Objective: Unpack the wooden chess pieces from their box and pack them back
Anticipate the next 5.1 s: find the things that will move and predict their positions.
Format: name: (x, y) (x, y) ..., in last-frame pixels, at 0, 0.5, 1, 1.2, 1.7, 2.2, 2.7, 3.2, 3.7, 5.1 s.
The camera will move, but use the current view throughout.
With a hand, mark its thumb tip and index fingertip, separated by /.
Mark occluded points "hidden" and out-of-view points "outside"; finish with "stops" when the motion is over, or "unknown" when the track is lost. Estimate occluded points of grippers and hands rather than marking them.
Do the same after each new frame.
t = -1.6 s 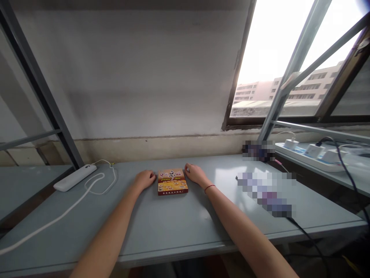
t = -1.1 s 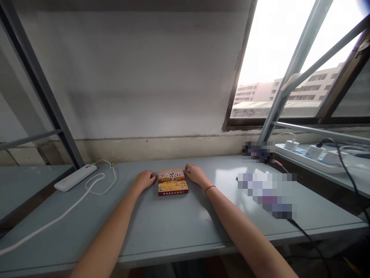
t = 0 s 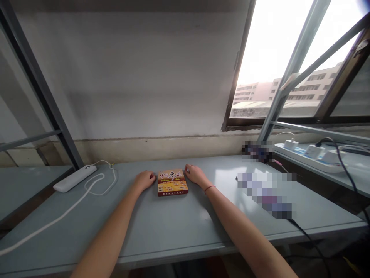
red and yellow box lid: (172, 182) (172, 182) (169, 177) (165, 177) (147, 175) (144, 184) (138, 184) stops
white box tray of chess pieces: hidden hidden (174, 185) (174, 185) (174, 185) (173, 183) (167, 182) stops
left hand: (154, 177)/(153, 180) (154, 175)/(154, 177) (167, 170)/(168, 168) (173, 172)/(172, 160) (139, 167)/(138, 169) (155, 174)/(155, 174) (154, 175)/(154, 174) (156, 172)/(155, 174) (158, 169)/(156, 170) (156, 173)/(155, 174)
right hand: (187, 171)/(186, 171) (186, 170)/(185, 171) (179, 161)/(176, 164) (175, 162)/(172, 158) (189, 176)/(192, 182) (183, 178)/(187, 185) (176, 178)/(180, 181) (176, 177)/(179, 182) (177, 173)/(177, 174) (182, 170)/(184, 171)

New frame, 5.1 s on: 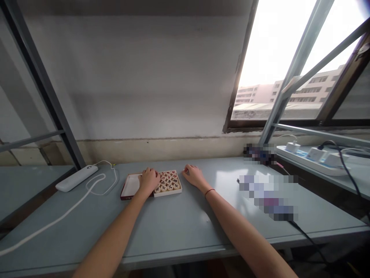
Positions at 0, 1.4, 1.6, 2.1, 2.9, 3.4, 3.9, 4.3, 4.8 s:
round wooden chess piece: hidden hidden hidden hidden hidden (172, 173) (195, 164) (191, 169) hidden
left hand: (157, 173)/(156, 175) (164, 169)/(165, 169) (164, 169)/(165, 170) (158, 172)/(159, 175) (163, 173)/(162, 176) (167, 169)/(166, 173) (165, 171)/(164, 174) (162, 172)/(162, 175) (162, 173)/(162, 178)
right hand: (183, 171)/(185, 172) (184, 171)/(184, 170) (185, 171)/(184, 170) (184, 168)/(184, 165) (173, 172)/(175, 174) (170, 174)/(169, 168) (194, 165)/(193, 165) (191, 171)/(190, 170) (178, 168)/(179, 171)

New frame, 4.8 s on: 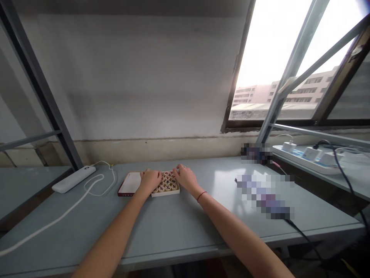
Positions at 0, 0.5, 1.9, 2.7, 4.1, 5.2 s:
round wooden chess piece: hidden hidden hidden (171, 172) (192, 168) (192, 168)
left hand: (160, 173)/(160, 179) (160, 171)/(162, 172) (154, 172)/(155, 170) (166, 171)/(163, 176) (166, 169)/(167, 169) (164, 171)/(164, 168)
right hand: (176, 169)/(177, 171) (171, 172)/(172, 171) (188, 169)/(188, 166) (174, 174)/(173, 173) (192, 168)/(191, 163) (194, 170)/(192, 166)

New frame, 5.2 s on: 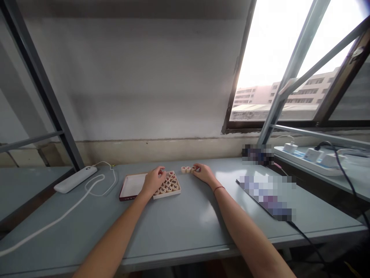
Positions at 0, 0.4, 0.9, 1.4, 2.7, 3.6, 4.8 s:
round wooden chess piece: hidden hidden hidden (175, 173) (198, 169) stops
left hand: (165, 172)/(165, 169) (163, 172)/(164, 170) (165, 174)/(167, 172) (171, 174)/(175, 172) (172, 175)/(172, 181) (172, 174)/(176, 173) (152, 176)/(154, 177)
right hand: (194, 171)/(193, 167) (194, 171)/(193, 166) (176, 172)/(172, 172) (176, 174)/(172, 171) (200, 168)/(199, 169) (176, 174)/(173, 174) (194, 171)/(195, 166)

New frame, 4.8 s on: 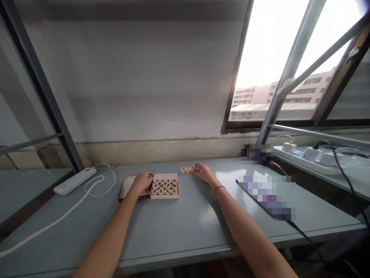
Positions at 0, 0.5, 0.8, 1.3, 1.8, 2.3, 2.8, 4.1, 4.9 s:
round wooden chess piece: hidden hidden hidden hidden hidden (173, 168) (185, 175) (185, 175) hidden
left hand: (152, 177)/(154, 177) (151, 177)/(153, 178) (151, 176)/(153, 177) (157, 179)/(156, 185) (159, 180)/(159, 181) (167, 168)/(166, 169) (166, 172)/(166, 166) (153, 178)/(152, 177) (160, 175)/(157, 181)
right hand: (194, 172)/(195, 167) (198, 170)/(196, 165) (190, 166)/(187, 163) (175, 174)/(177, 182) (175, 173)/(173, 175) (174, 168)/(173, 167) (183, 171)/(186, 176) (186, 180)/(193, 180) (178, 175)/(177, 176)

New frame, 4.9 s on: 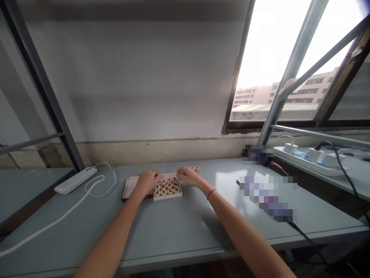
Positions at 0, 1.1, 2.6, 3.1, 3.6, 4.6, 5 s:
round wooden chess piece: hidden hidden hidden hidden (175, 177) (194, 171) (196, 175)
left hand: (160, 175)/(158, 181) (168, 170)/(167, 170) (172, 177)/(172, 173) (170, 177)/(170, 174) (167, 178)/(167, 184) (170, 172)/(170, 171) (172, 176)/(172, 170)
right hand: (178, 176)/(178, 177) (188, 165)/(190, 172) (191, 175)/(198, 179) (193, 177)/(195, 180) (180, 180)/(173, 178) (193, 167)/(199, 173) (195, 174)/(202, 177)

